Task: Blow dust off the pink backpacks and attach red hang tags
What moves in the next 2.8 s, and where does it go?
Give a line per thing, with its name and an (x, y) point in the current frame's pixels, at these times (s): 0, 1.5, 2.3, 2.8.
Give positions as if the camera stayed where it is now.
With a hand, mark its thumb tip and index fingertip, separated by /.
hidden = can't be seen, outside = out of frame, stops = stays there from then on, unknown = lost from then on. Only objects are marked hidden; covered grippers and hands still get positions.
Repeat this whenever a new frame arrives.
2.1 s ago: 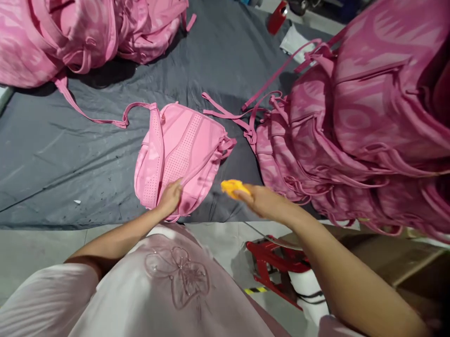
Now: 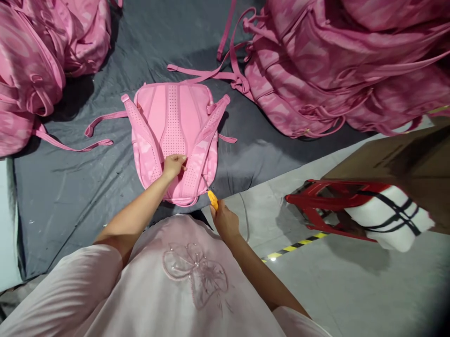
yellow air blow gun: (213, 199) (213, 199) (227, 223) (200, 235)
left hand: (186, 157)/(186, 158) (187, 186)/(184, 190) (189, 192)/(186, 195) (142, 243)/(142, 240)
right hand: (210, 206)/(218, 208) (209, 203)/(213, 205) (223, 228)/(222, 221) (194, 243)/(199, 232)

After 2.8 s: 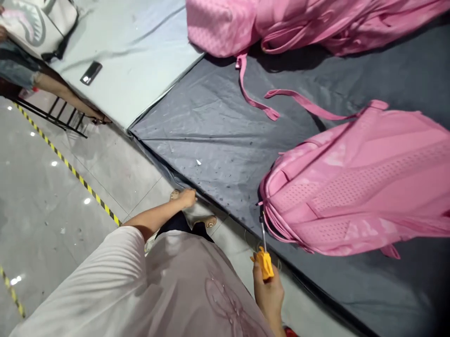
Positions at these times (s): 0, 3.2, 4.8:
yellow air blow gun: (265, 263) (231, 271) outside
left hand: (199, 198)/(199, 195) (216, 250)/(211, 243) (314, 324)/(307, 303)
right hand: (256, 261)/(258, 257) (233, 279)/(232, 272) outside

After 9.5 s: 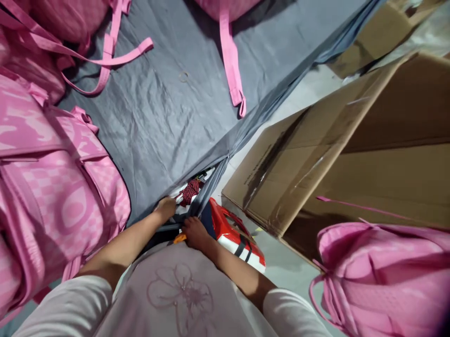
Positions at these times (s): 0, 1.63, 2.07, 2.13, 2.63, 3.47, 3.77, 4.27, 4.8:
yellow air blow gun: (180, 238) (178, 240) (178, 237) (178, 237) (180, 239) (147, 248) outside outside outside
right hand: (184, 237)/(184, 232) (183, 237)/(183, 234) (183, 235)/(184, 230) (183, 236)/(183, 230) (183, 242)/(183, 233) (149, 257)/(154, 252) outside outside outside

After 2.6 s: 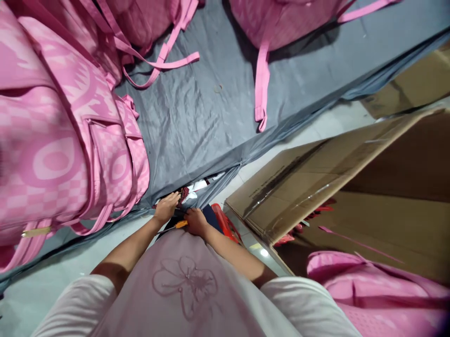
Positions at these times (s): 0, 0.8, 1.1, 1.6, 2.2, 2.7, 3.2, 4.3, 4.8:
yellow air blow gun: (181, 224) (152, 223) (60, 298) outside outside outside outside outside outside
black thread snips: hidden (89, 275) outside outside outside outside hidden outside outside
left hand: (177, 202)/(181, 197) (73, 280)/(89, 273) outside outside outside outside outside outside outside
right hand: (184, 227)/(185, 220) (152, 231)/(157, 229) (54, 313)/(63, 295) outside outside outside unknown

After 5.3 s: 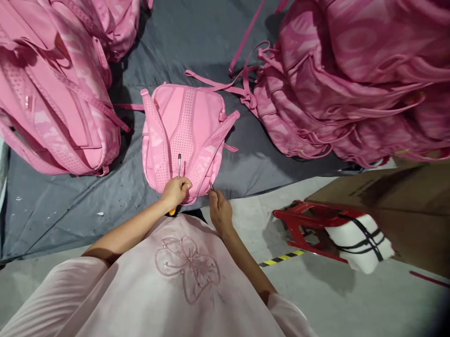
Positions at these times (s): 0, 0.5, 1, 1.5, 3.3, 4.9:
yellow air blow gun: (174, 197) (176, 197) (178, 198) (164, 196) (70, 281) (247, 189)
black thread snips: (212, 188) (206, 185) (205, 184) (239, 200) (81, 281) hidden
left hand: (188, 185)/(191, 186) (190, 187)/(193, 190) (192, 188)/(194, 192) (173, 182)/(175, 173) (58, 266)/(64, 248) (160, 205)/(158, 209)
right hand: (212, 191)/(206, 193) (207, 189)/(208, 184) (209, 187)/(210, 183) (229, 199)/(227, 205) (73, 280)/(75, 263) (246, 194)/(241, 192)

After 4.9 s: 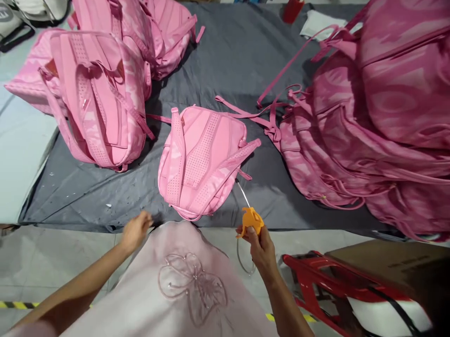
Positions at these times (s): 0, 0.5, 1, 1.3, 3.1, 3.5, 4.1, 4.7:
pink backpack: (201, 161) (201, 161) (200, 160) (199, 162) (213, 154) (215, 159) (217, 165) (252, 151)
yellow air blow gun: (252, 221) (204, 228) (259, 227) (244, 232) (240, 215) (248, 226) (229, 244) (250, 243)
left hand: (163, 212)/(160, 215) (202, 195)/(206, 197) (208, 201)/(207, 186) (196, 183)/(204, 191) (173, 169)/(193, 174) (177, 169)/(198, 173) (209, 206)/(208, 190) (255, 179)/(241, 153)
right hand: (249, 226)/(245, 223) (204, 241)/(203, 226) (262, 232)/(253, 237) (250, 234)/(249, 251) (237, 223)/(242, 225) (246, 235)/(247, 239) (230, 254)/(232, 258) (243, 253)/(244, 246)

